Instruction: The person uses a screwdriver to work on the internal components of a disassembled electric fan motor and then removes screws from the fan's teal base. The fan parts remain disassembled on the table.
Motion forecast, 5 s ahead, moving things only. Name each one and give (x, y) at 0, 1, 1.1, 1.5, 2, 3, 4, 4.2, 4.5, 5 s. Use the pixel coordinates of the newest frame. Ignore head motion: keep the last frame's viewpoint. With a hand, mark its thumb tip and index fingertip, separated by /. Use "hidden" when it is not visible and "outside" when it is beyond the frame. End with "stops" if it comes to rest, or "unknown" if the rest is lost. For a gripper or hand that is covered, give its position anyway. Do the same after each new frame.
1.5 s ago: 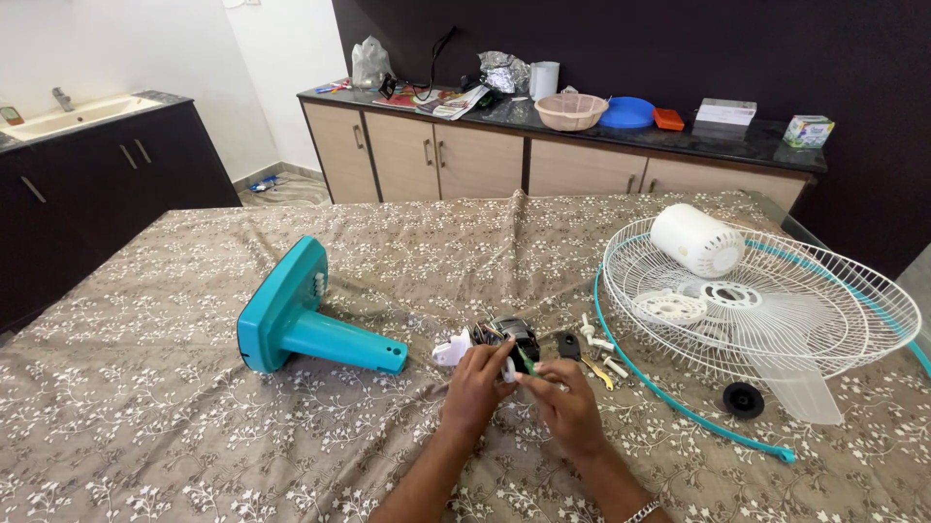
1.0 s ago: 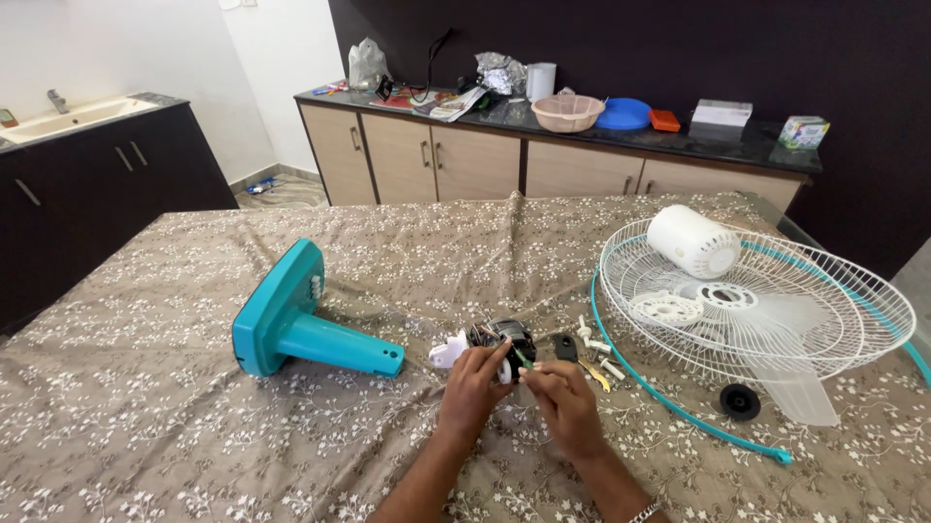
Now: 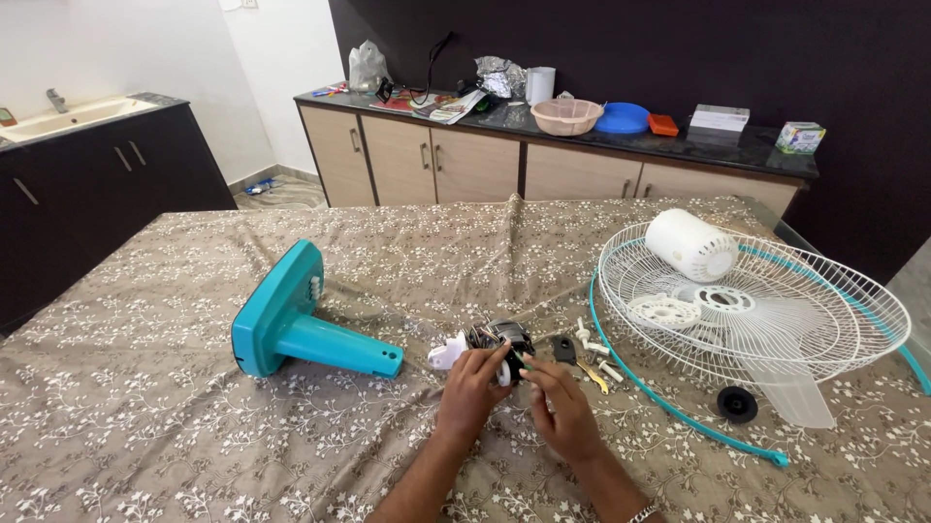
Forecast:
green-handled screwdriver: (521, 362) (516, 394) (522, 393) (525, 394) (529, 389) (523, 369) (519, 364) (530, 374) (520, 361) (529, 388)
right hand: (531, 389)/(526, 373) (515, 400)/(511, 385) (513, 397)/(515, 380) (516, 398)/(521, 383) (518, 393)/(524, 380) (527, 389)/(525, 375) (526, 396)/(515, 378) (524, 392)/(516, 374) (526, 393)/(519, 376) (516, 391)/(526, 374)

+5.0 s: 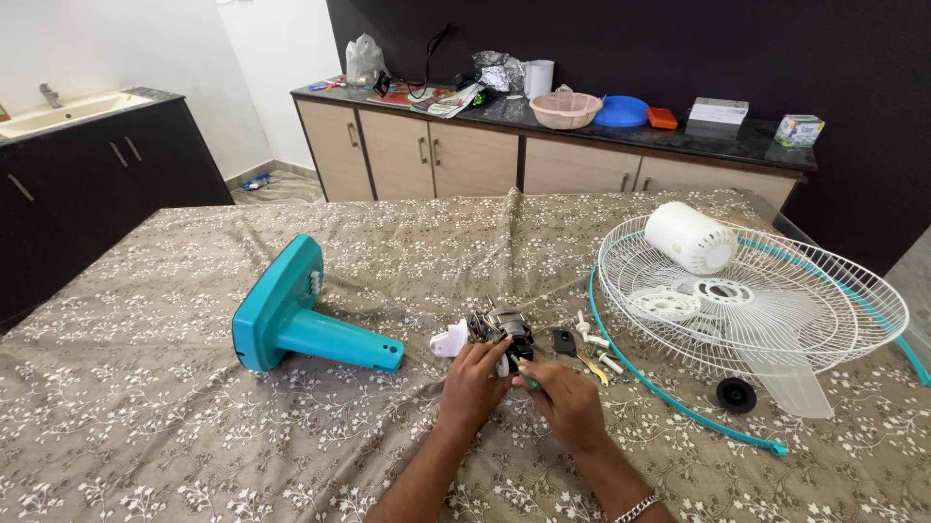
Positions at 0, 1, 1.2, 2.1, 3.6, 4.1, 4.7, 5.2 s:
green-handled screwdriver: (529, 381) (526, 373) (529, 381) (526, 369) (529, 368) (535, 367) (533, 369) (523, 360)

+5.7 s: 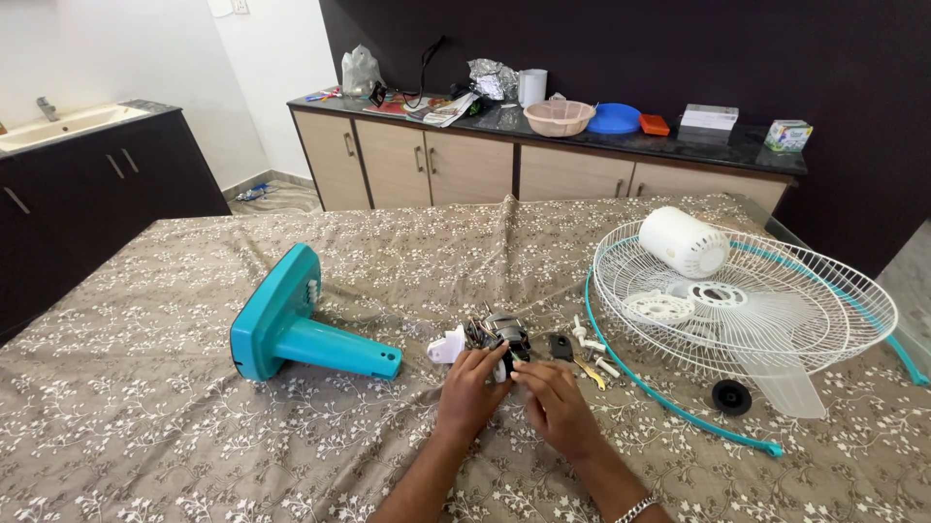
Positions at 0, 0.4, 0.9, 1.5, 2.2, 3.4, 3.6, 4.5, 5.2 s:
green-handled screwdriver: (516, 360) (516, 358) (516, 360) (526, 370) (523, 395) (530, 375) (533, 374) (526, 356) (530, 352)
left hand: (509, 382)/(504, 343) (507, 383)/(504, 341) (506, 384)/(504, 342) (509, 385)/(503, 343) (510, 385)/(504, 342) (516, 372)/(501, 350) (510, 367)/(500, 349) stops
right hand: (528, 390)/(518, 376) (523, 391)/(518, 378) (525, 394)/(516, 381) (519, 393)/(513, 377) (517, 399)/(511, 383) (526, 381)/(527, 368) (524, 382)/(528, 368) (520, 360)/(525, 350) (518, 358)/(524, 354)

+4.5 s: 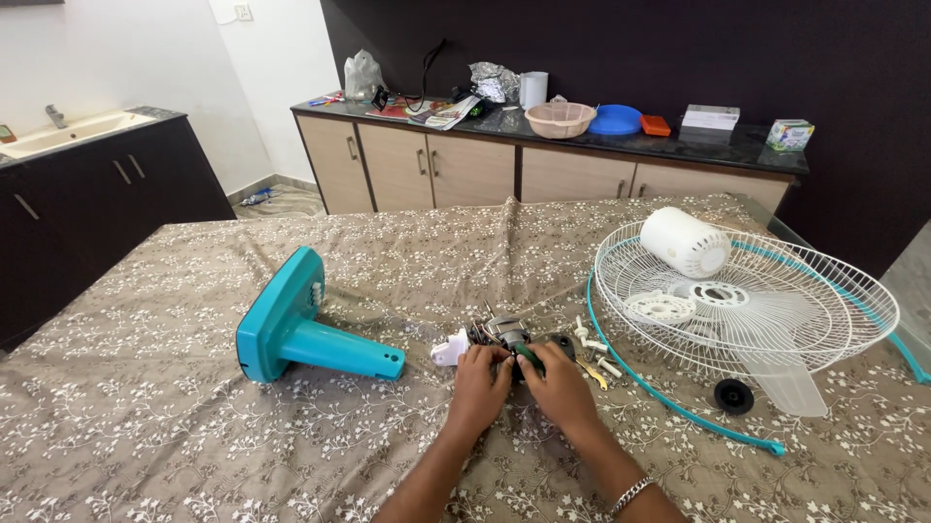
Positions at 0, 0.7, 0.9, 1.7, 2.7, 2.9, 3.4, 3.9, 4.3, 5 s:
green-handled screwdriver: (528, 356) (532, 352) (539, 350) (611, 370) (520, 373) (523, 374) (529, 373) (528, 377) (532, 373) (544, 363)
left hand: (508, 363)/(503, 357) (512, 367)/(510, 356) (518, 370)/(520, 356) (465, 359)/(443, 334) (460, 365)/(451, 343) (457, 365)/(431, 324) (456, 360)/(446, 349) (452, 351)/(447, 337) (457, 353)/(455, 342) (426, 343)/(419, 342)
right hand: (522, 360)/(527, 350) (520, 358)/(526, 354) (526, 359)/(528, 361) (613, 384)/(616, 376) (511, 379)/(513, 374) (512, 381)/(523, 370) (511, 388)/(522, 368) (522, 381)/(529, 362) (530, 378)/(535, 359) (534, 366)/(545, 358)

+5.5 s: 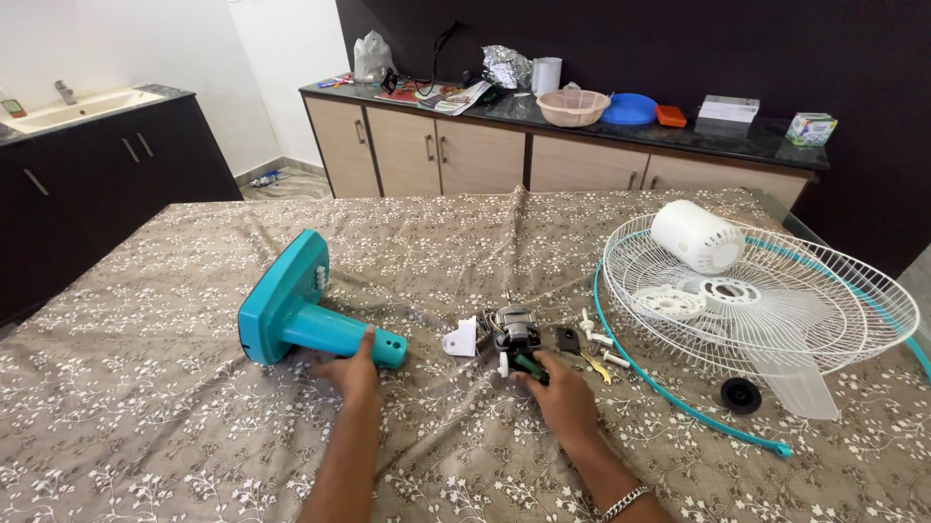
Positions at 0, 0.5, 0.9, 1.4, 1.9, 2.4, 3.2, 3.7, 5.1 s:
green-handled screwdriver: (531, 368) (551, 361) (547, 363) (599, 346) (616, 352) (606, 349) (570, 347) (567, 346) (531, 390)
fan motor with white bracket: (511, 334) (512, 329) (512, 329) (512, 329) (509, 331) (480, 321) (320, 341) stops
teal fan base: (305, 315) (354, 293) (454, 268) (543, 250) (571, 247) (539, 256) (450, 345) (450, 390) (516, 308)
left hand: (372, 332)/(315, 352) (399, 336)/(382, 328) (500, 341)/(459, 310) (541, 330)/(510, 294) (541, 344)/(500, 304) (508, 340)/(478, 297) (366, 321)/(315, 301) (385, 324)/(413, 298) (491, 347)/(465, 332)
right hand: (516, 372)/(533, 352) (534, 356)/(529, 347) (524, 373)/(535, 337) (587, 338)/(576, 344) (600, 338)/(594, 336) (587, 339)/(580, 338) (559, 353)/(546, 357) (569, 349)/(551, 360) (513, 391)/(518, 389)

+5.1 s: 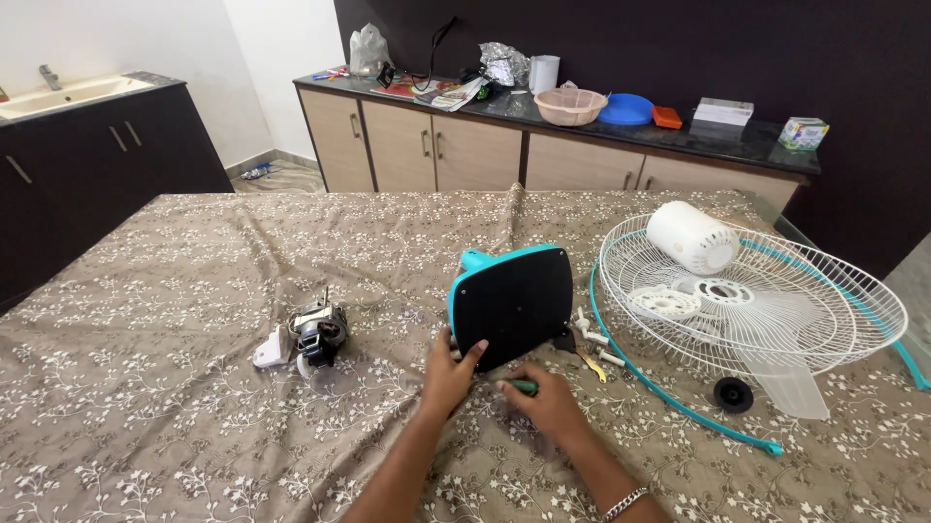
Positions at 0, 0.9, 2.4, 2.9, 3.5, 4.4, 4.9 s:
green-handled screwdriver: (522, 386) (509, 369) (502, 380) (504, 381) (512, 387) (512, 389) (501, 382)
teal fan base: (508, 304) (469, 282) (476, 289) (480, 291) stops
left hand: (482, 343)/(456, 328) (450, 329)/(437, 315) (473, 346)/(442, 322) (477, 347)/(446, 319) (481, 346)/(457, 322) stops
right hand: (504, 388)/(509, 385) (510, 373)/(497, 373) (508, 378)/(490, 389) (502, 382)/(499, 390) (501, 384)/(508, 386) stops

